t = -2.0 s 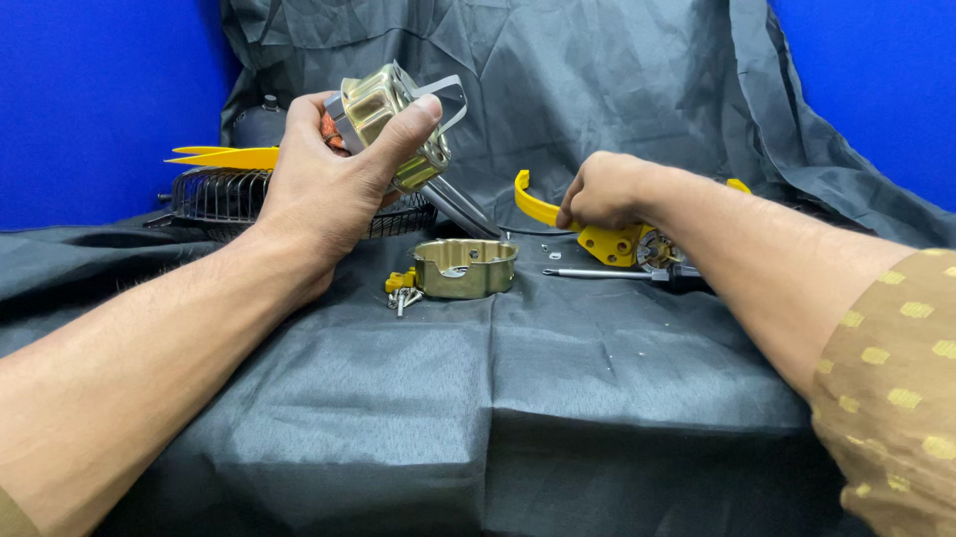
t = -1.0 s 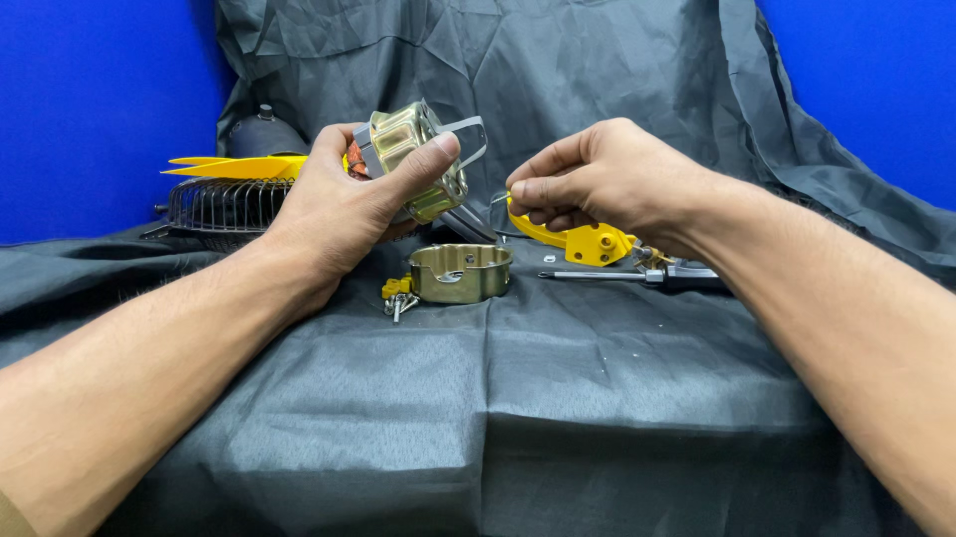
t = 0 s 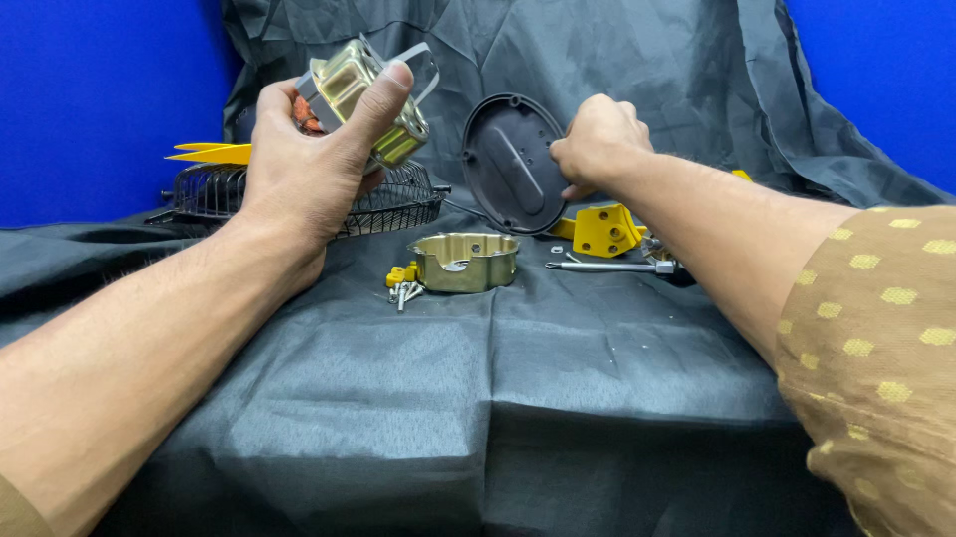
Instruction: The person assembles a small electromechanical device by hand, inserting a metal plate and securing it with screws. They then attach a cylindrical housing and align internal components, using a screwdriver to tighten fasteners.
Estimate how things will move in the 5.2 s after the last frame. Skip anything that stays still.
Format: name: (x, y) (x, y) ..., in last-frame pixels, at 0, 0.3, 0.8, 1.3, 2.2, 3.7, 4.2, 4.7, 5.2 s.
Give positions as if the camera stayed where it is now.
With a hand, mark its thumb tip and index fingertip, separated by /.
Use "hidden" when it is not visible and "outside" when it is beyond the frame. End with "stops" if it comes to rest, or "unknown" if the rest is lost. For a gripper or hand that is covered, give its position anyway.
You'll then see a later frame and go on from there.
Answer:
brass fan motor with copper windings: (361, 104) (370, 106) (405, 144) (386, 132) (448, 179) (457, 189) (461, 197) (462, 198) (461, 206)
black round plastic base plate: (515, 164) (538, 189) (508, 217) (555, 197) hidden hidden hidden hidden hidden
black wire fan guard: (239, 200) (239, 200) (239, 200) (239, 200) (239, 200) (316, 141) (379, 188) (309, 215) (309, 215)
yellow fan blade: (224, 154) (224, 154) (224, 154) (224, 154) (224, 154) (328, 77) (414, 144) (332, 157) (332, 157)
left hand: (401, 89)/(331, 87) (420, 95)/(342, 78) (454, 146)/(378, 113) (426, 119)/(357, 113) (485, 178)/(421, 175) (318, 134)/(311, 45) (371, 228)/(391, 133) (314, 296)/(295, 263) (240, 311)/(215, 292)
right hand: (562, 151)/(572, 157) (571, 170)/(591, 175) (548, 254)/(537, 238) (580, 191)/(582, 175) (453, 243)/(467, 157) (447, 246)/(478, 161) (447, 256)/(478, 164) (445, 258)/(476, 164) (450, 262)/(478, 174)

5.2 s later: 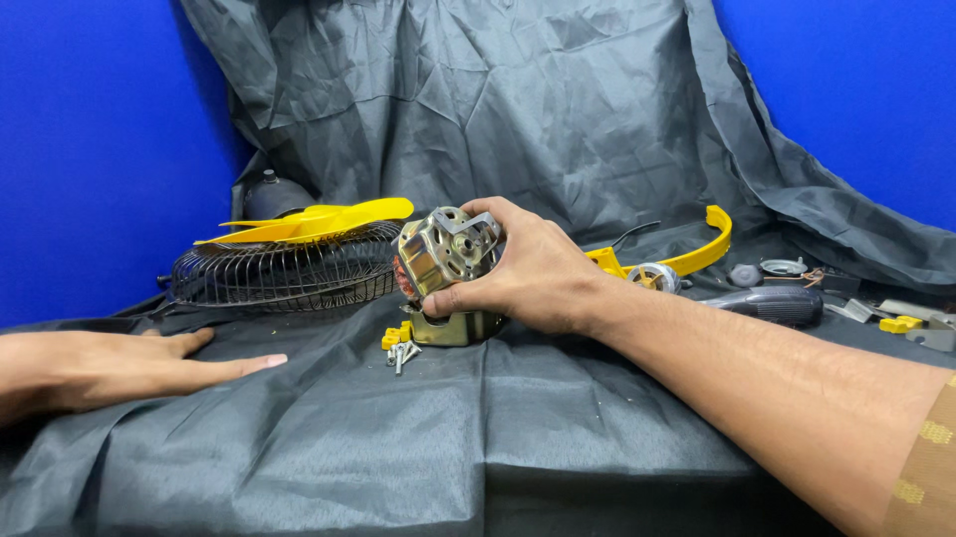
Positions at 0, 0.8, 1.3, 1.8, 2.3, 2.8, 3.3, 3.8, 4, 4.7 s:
brass fan motor with copper windings: (444, 254) (484, 194) (489, 198) (484, 211) (479, 237) (468, 243) (459, 274) (568, 237) (559, 228) (619, 245)
brass cylindrical housing cover: (454, 325) (447, 278) (313, 342) (247, 366) stops
left hand: (239, 368)/(216, 348) (432, 294)/(421, 285) (284, 373)/(274, 353) (362, 322)/(355, 313) (424, 338)/(407, 332) (495, 257)/(496, 257) (468, 284)/(459, 244) (589, 238)/(558, 210) (585, 225)/(554, 207) (639, 253)/(592, 212)
right hand: (435, 310)/(459, 221) (464, 237)/(494, 191) (468, 240)/(507, 186) (462, 256)/(492, 200) (464, 282)/(483, 234) (458, 300)/(478, 233) (522, 299)/(516, 241) (667, 298)/(669, 275) (691, 319)/(708, 281) (833, 320)/(828, 304)

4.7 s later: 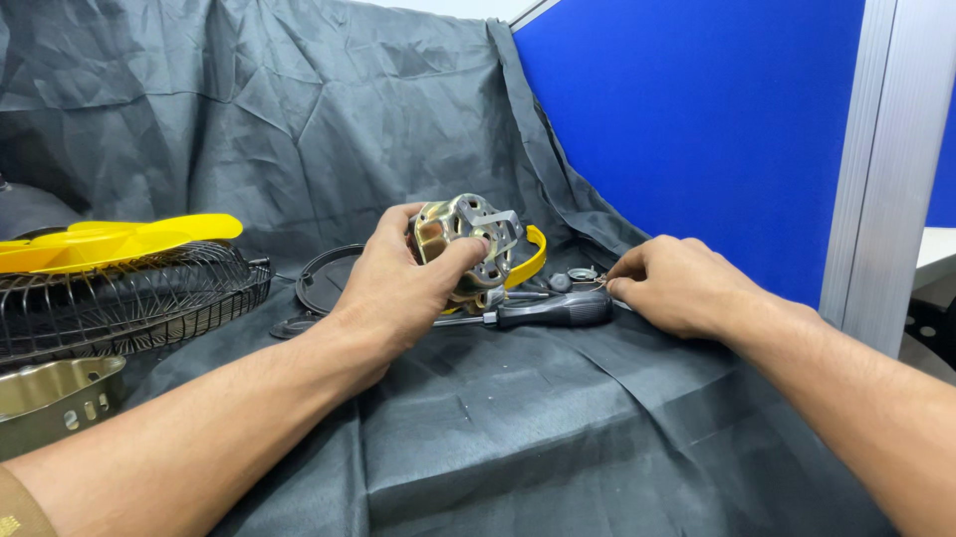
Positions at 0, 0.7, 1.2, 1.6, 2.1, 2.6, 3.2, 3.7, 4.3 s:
brass fan motor with copper windings: (463, 242) (461, 242) (461, 242) (450, 232) (445, 233) (451, 238) (453, 239) (449, 233) (418, 239)
bent grey metal bracket: (655, 279) (655, 279) (637, 320) (694, 303) stops
left hand: (479, 247)/(439, 214) (473, 241)/(438, 215) (474, 244)/(437, 213) (463, 234)/(422, 207) (461, 233)/(422, 206) (466, 241)/(428, 208) (468, 243)/(428, 210) (463, 233)/(422, 211) (439, 243)/(436, 230)
right hand: (617, 290)/(614, 279) (720, 247)/(668, 232) (609, 300)/(609, 286) (684, 267)/(672, 265) (696, 245)/(664, 230) (662, 262)/(622, 247) (636, 257)/(634, 255) (604, 265)/(614, 254) (507, 201)/(492, 195)

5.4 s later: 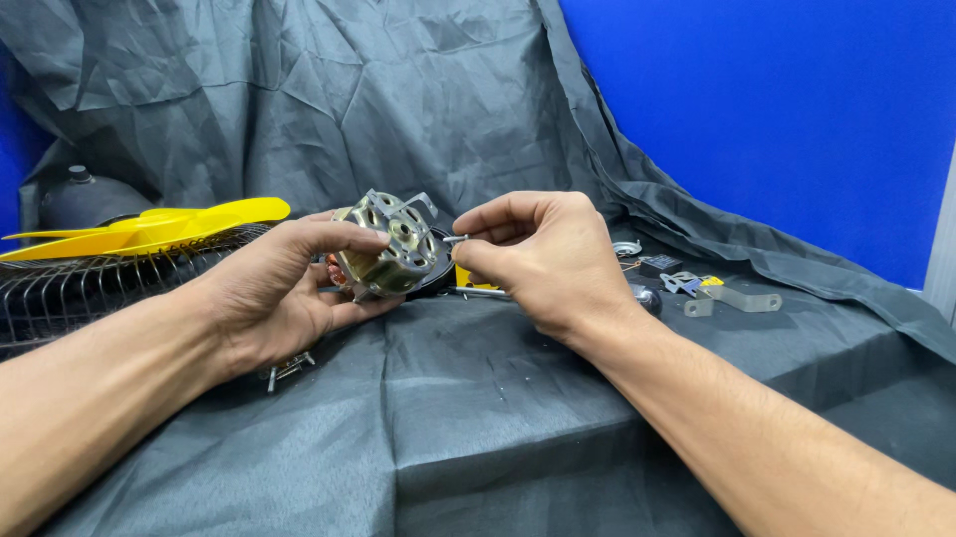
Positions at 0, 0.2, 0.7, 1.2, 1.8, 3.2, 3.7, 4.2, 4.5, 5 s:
brass fan motor with copper windings: (384, 245) (375, 245) (346, 256) (340, 271) (345, 266) (346, 253) (340, 256) (355, 265) stops
small silver screw: (456, 239) (448, 243) (381, 223) (346, 254) (364, 254) (350, 271) (350, 272) (344, 258) stops
left hand: (380, 241)/(391, 226) (388, 250)/(383, 216) (388, 288)/(342, 213) (386, 313)/(314, 224) (374, 312)/(288, 189) (373, 313)/(331, 207) (349, 296)/(304, 230) (328, 272)/(322, 258) stops
right hand: (458, 250)/(459, 233) (453, 249)/(452, 239) (400, 235)/(395, 227) (371, 256)/(364, 242) (375, 255)/(372, 231) (364, 277)/(370, 256) (366, 279)/(361, 255) (373, 277)/(365, 255) (373, 274)/(368, 252) (366, 265)/(370, 249)

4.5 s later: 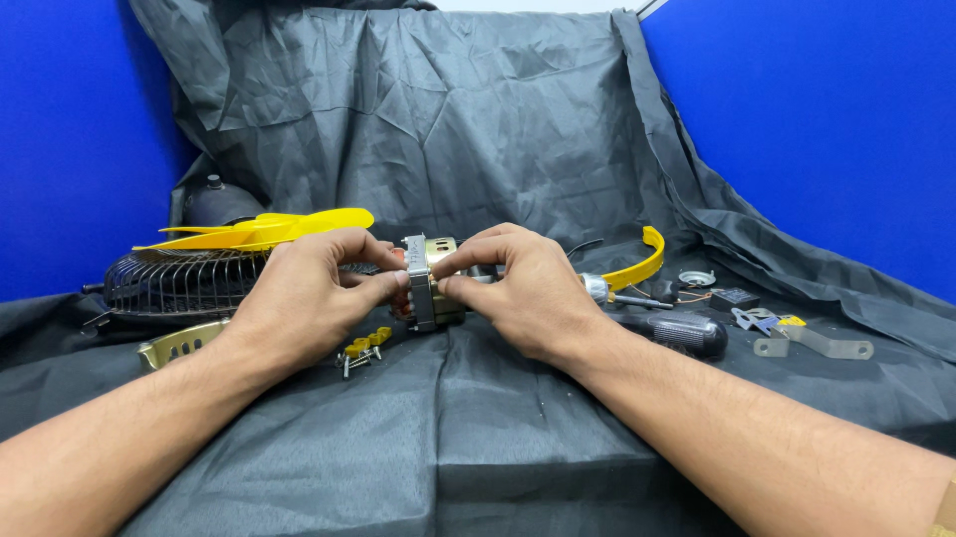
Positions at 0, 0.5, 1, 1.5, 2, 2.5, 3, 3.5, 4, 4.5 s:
left hand: (398, 282)/(396, 273) (400, 284)/(398, 277) (407, 286)/(407, 279) (368, 235)/(369, 213) (346, 349)/(346, 331) (353, 352)/(373, 344) (361, 358)/(378, 352) (373, 355)/(370, 334) (365, 335)/(360, 323) (391, 267)/(387, 245)

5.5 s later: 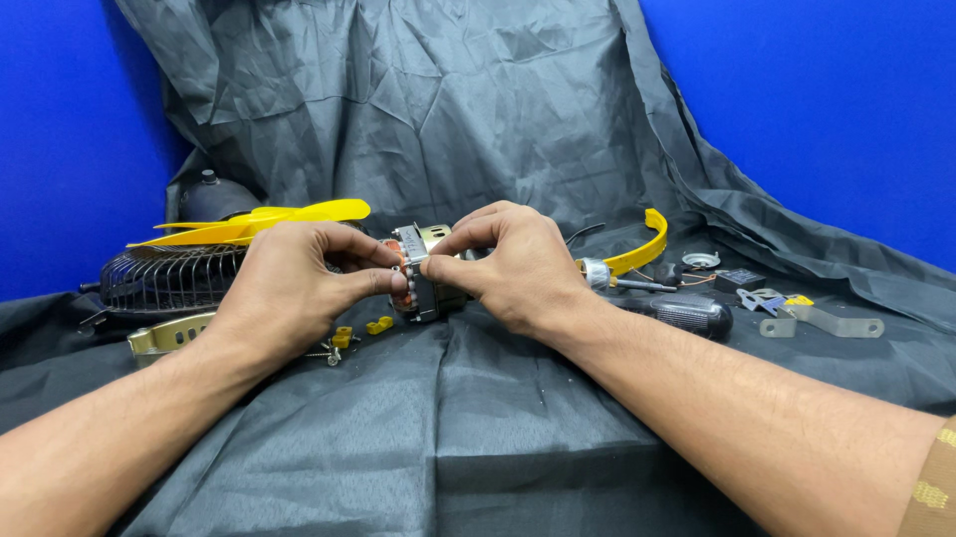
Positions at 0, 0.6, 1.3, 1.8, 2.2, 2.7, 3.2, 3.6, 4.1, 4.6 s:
left hand: (394, 284)/(389, 262) (405, 272)/(400, 249) (403, 270)/(399, 250) (404, 275)/(399, 252) (405, 273)/(401, 250) (400, 271)/(401, 250) (400, 272)/(400, 250) (403, 269)/(409, 238) (399, 266)/(381, 180) (400, 271)/(387, 194)

